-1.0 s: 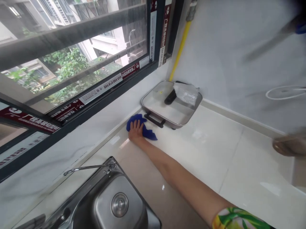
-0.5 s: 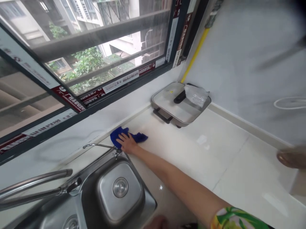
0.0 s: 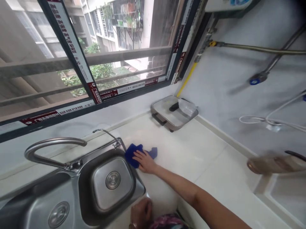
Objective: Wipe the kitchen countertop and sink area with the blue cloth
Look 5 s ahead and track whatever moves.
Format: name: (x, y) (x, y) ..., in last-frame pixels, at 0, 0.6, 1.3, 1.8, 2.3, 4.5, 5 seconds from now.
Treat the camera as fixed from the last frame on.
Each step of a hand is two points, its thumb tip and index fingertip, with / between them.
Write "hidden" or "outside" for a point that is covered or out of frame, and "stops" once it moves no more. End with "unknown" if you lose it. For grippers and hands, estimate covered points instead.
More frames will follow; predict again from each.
blue cloth: (138, 155) (163, 186) (152, 213) outside outside hidden hidden
right hand: (139, 166)/(132, 158) (169, 201)/(156, 191) outside/(144, 224) outside (147, 226)/(137, 219) (165, 206)/(160, 203) outside

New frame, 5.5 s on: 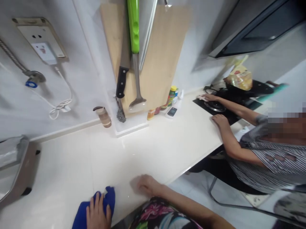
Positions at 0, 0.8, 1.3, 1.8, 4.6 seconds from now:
blue cloth: (95, 209) (113, 156) (131, 158) (150, 160) (183, 116)
left hand: (106, 207)/(102, 196) (122, 155)/(120, 148) unknown
right hand: (140, 187)/(138, 191) (150, 186)/(144, 184) (145, 178)/(140, 177) (165, 170)/(160, 165) (175, 115)/(178, 113)

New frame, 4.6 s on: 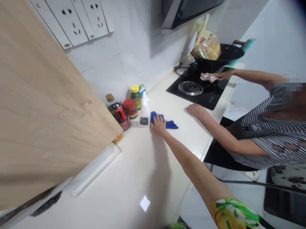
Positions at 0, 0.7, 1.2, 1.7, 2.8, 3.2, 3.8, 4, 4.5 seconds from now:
blue cloth: (161, 121) (161, 140) (146, 162) (136, 141) (102, 163) (88, 186) (92, 222) outside outside
right hand: (151, 123)/(154, 117) (154, 146)/(157, 137) (138, 173)/(139, 158) (127, 146)/(130, 137) (80, 182)/(88, 167) (79, 202)/(76, 190) outside/(89, 221) outside outside

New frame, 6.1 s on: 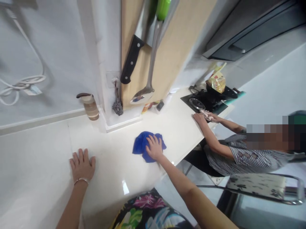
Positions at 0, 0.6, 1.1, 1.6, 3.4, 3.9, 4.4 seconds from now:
blue cloth: (147, 146) (118, 155) (139, 170) (157, 151) (145, 160) (168, 152) (159, 142)
left hand: (92, 158)/(85, 151) (92, 160)/(89, 154) (143, 174)/(146, 165) (154, 160)/(158, 152) unknown
right hand: (146, 146)/(146, 138) (117, 158)/(114, 148) (140, 176)/(138, 163) (157, 152)/(157, 144) (141, 164)/(142, 151) (167, 154)/(166, 147) (156, 141)/(158, 131)

